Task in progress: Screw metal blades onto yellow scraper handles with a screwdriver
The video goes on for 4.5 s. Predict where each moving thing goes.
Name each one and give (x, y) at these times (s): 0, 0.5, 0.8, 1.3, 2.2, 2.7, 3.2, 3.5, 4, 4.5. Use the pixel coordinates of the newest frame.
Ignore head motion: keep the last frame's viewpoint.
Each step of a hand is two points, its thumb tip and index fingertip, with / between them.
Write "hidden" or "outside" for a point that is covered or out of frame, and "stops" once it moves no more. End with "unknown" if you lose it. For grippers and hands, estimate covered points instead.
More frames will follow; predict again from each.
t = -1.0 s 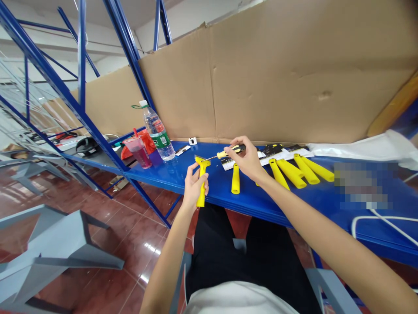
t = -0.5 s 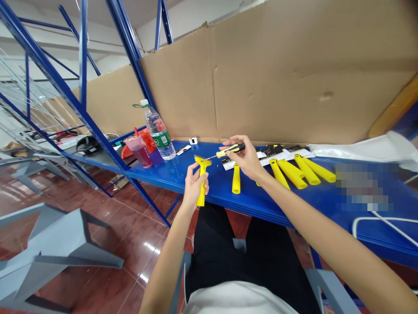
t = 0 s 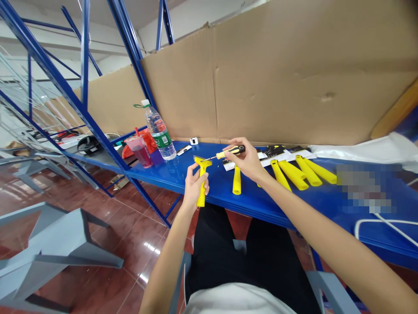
yellow and black screwdriver: (228, 153) (229, 152) (227, 153) (228, 152) (228, 153) (229, 150) (239, 145) (232, 152) (230, 154) (232, 151)
right hand: (224, 153)/(230, 143) (224, 151)/(231, 144) (223, 153)/(229, 144) (223, 153)/(229, 142) (223, 154)/(231, 149) (226, 148)/(237, 141) (238, 140)/(246, 131) (228, 148)/(234, 140) (226, 151)/(232, 145) (227, 148)/(235, 142)

